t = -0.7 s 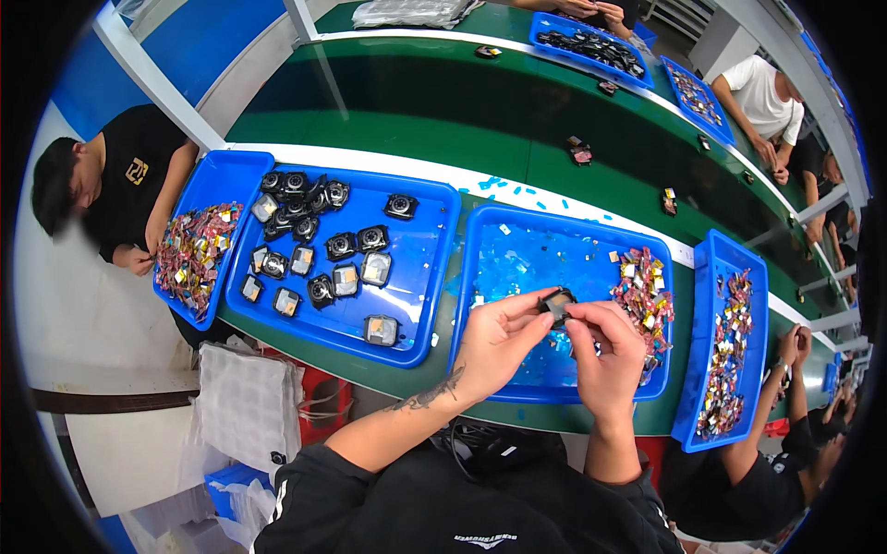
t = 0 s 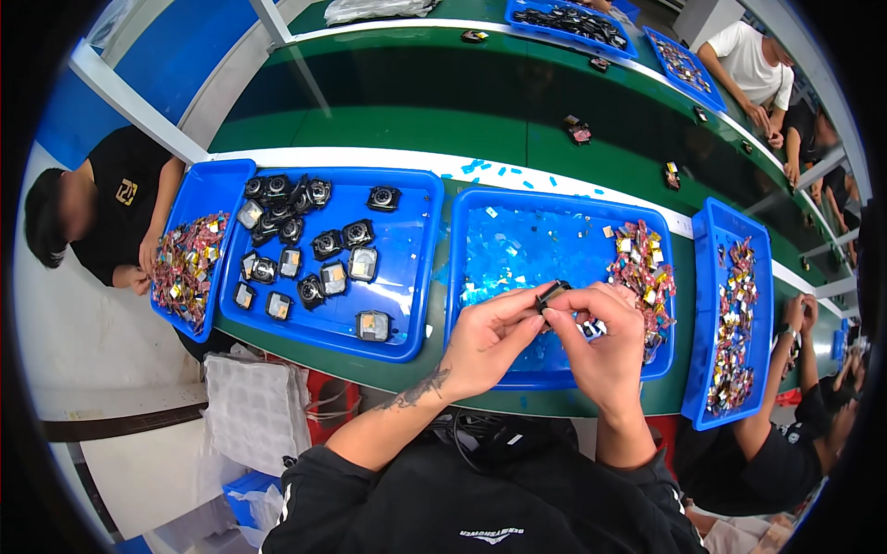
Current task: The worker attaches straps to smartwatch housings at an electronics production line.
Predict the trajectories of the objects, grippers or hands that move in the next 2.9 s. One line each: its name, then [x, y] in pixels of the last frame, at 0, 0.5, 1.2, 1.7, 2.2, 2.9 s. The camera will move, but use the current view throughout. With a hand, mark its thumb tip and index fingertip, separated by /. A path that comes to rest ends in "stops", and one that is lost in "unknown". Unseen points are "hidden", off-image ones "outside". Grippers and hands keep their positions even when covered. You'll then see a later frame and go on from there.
black smartwatch housing: [550, 295] [548, 294] [537, 304] [535, 329] [537, 315] [535, 310]
small wired circuit with yellow-silver battery: [590, 328] [552, 335] [555, 349] [545, 359] [534, 344] [522, 332]
left hand: [539, 322]/[550, 284] [526, 305]/[537, 273] [528, 324]/[546, 302] [527, 347]/[539, 338] [532, 346]/[541, 312] [530, 337]/[531, 291]
right hand: [552, 315]/[560, 314] [565, 309]/[583, 279] [561, 336]/[564, 327] [565, 345]/[568, 337] [548, 337]/[577, 317] [542, 326]/[573, 300]

